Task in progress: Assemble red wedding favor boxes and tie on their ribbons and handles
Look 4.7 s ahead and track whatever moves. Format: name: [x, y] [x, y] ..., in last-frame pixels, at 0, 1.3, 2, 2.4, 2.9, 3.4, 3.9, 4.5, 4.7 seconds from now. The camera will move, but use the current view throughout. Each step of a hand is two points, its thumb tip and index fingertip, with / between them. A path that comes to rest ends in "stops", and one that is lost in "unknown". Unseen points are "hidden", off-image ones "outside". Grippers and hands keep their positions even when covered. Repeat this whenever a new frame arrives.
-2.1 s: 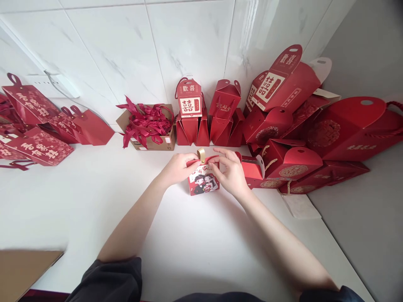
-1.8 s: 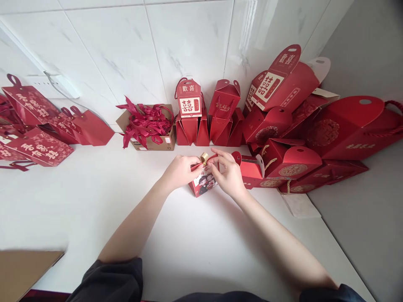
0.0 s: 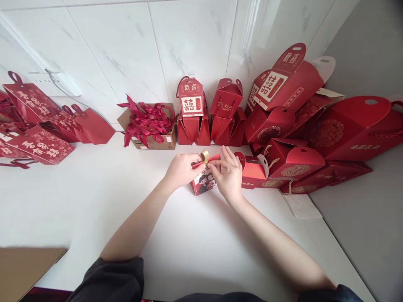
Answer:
left hand: [204, 165]/[204, 168] [201, 166]/[195, 172] [202, 167]/[201, 170] [203, 169]/[204, 169] [205, 169]/[204, 171] [205, 168]/[204, 171] [209, 171]/[210, 169] [204, 164]/[201, 167] [200, 157]/[201, 164]
right hand: [211, 164]/[209, 166] [211, 165]/[209, 165] [211, 165]/[209, 165] [213, 165]/[205, 165] [208, 166]/[206, 166] [210, 163]/[212, 162] [218, 160]/[212, 161] [215, 162]/[213, 151] [213, 159]/[209, 157]

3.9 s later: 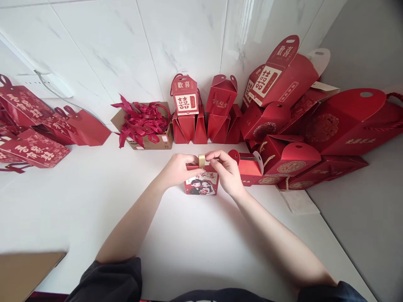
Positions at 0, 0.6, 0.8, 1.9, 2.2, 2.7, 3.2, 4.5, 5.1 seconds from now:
red favor box with cartoon couple: [201, 180] [199, 177] [196, 177] [195, 179] [195, 181] [194, 181] [194, 181] [195, 168] [194, 159]
gold strap handle: [201, 160] [196, 152] [197, 152] [197, 156] [199, 157] [198, 156] [198, 158] [194, 149] [194, 134]
left hand: [204, 171]/[206, 169] [199, 164]/[197, 166] [195, 157]/[196, 163] [198, 164]/[189, 172] [199, 164]/[185, 173] [198, 163]/[185, 171] [200, 165]/[186, 175] [194, 159]/[194, 152] [184, 155]/[189, 155]
right hand: [213, 159]/[207, 161] [210, 162]/[208, 150] [208, 158]/[205, 156] [199, 171]/[206, 157] [198, 172]/[201, 164] [200, 170]/[199, 164] [199, 171]/[200, 165] [204, 166]/[210, 149] [209, 163]/[206, 153]

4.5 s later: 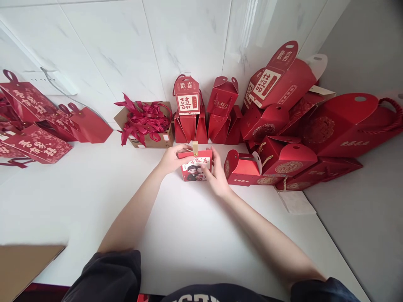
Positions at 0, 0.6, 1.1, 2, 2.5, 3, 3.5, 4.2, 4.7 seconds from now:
red favor box with cartoon couple: [195, 167] [195, 158] [194, 157] [193, 156] [193, 160] [194, 159] [198, 156] [194, 162] [150, 173]
gold strap handle: [195, 148] [195, 133] [193, 133] [191, 131] [189, 136] [189, 138] [205, 132] [194, 147] [141, 154]
left hand: [195, 158]/[194, 151] [185, 154]/[190, 154] [185, 157]/[190, 158] [184, 155]/[190, 157] [178, 153]/[189, 157] [194, 170]/[191, 151] [190, 161]/[188, 152] [190, 167]/[188, 154] [148, 187]/[152, 172]
right hand: [204, 165]/[211, 148] [209, 162]/[207, 153] [209, 162]/[203, 155] [207, 164]/[202, 158] [206, 166]/[203, 159] [197, 176]/[201, 158] [211, 163]/[204, 165] [210, 165]/[206, 162] [205, 171]/[202, 170]

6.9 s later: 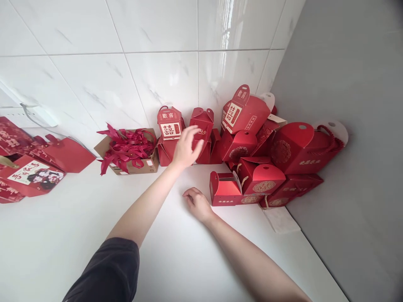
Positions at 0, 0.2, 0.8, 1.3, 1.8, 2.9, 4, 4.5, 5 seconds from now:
small open red box with gold lettering: [225, 189] [225, 189] [225, 189] [210, 167] [214, 164] stops
tall red box with round gold emblem: [239, 146] [239, 146] [239, 146] [239, 146] [239, 146] [238, 143] [185, 157] stops
left hand: [201, 141]/[198, 129] [229, 154]/[224, 136] [221, 204]/[214, 167] [208, 174]/[198, 155] [226, 160]/[215, 135] [240, 138]/[226, 114] [182, 168]/[177, 155] [182, 169]/[176, 158] [181, 170]/[176, 159]
right hand: [189, 198]/[183, 197] [188, 199]/[182, 199] [190, 242]/[184, 234] [271, 181]/[264, 174] [280, 172]/[272, 169] [263, 169]/[256, 168] [267, 166]/[259, 165] [262, 113]/[277, 116] unknown

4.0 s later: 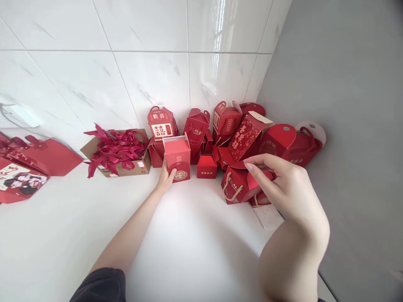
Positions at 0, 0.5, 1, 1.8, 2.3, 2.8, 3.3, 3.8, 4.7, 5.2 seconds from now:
red and cream favor box with cartoon couple: hidden hidden hidden [171, 207] [179, 188] [173, 193] [173, 200] [175, 198] [176, 189] [175, 191]
left hand: [175, 169]/[170, 157] [175, 171]/[169, 159] [174, 171]/[169, 160] [161, 188]/[168, 187] [172, 202]/[174, 206] [164, 204]/[173, 209] [163, 194]/[169, 171] [176, 207]/[180, 194] [168, 188]/[172, 185] [167, 188]/[167, 181]
right hand: [254, 167]/[247, 167] [251, 116]/[265, 119] unknown

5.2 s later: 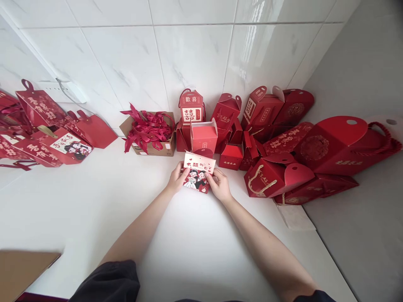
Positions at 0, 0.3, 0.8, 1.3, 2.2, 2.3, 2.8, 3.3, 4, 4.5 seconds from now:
tan strap handle: hidden hidden hidden [165, 120] [217, 164] [219, 161] [207, 178] [216, 167] [218, 179] [218, 182]
left hand: [190, 168]/[189, 163] [176, 155]/[176, 152] [169, 134]/[171, 131] [169, 120]/[169, 120] [212, 161]/[209, 161] [209, 161]/[206, 161] [207, 160]/[211, 171] [214, 167]/[212, 165] [213, 185]/[220, 178] [212, 185]/[215, 180]
right hand: [207, 174]/[207, 177] [204, 179]/[206, 171] [205, 178]/[206, 171] [205, 177]/[206, 172] [216, 160]/[213, 157] [218, 160]/[216, 159] [223, 164]/[217, 165] [223, 170]/[218, 168] [220, 183]/[223, 183] [220, 186]/[222, 184]

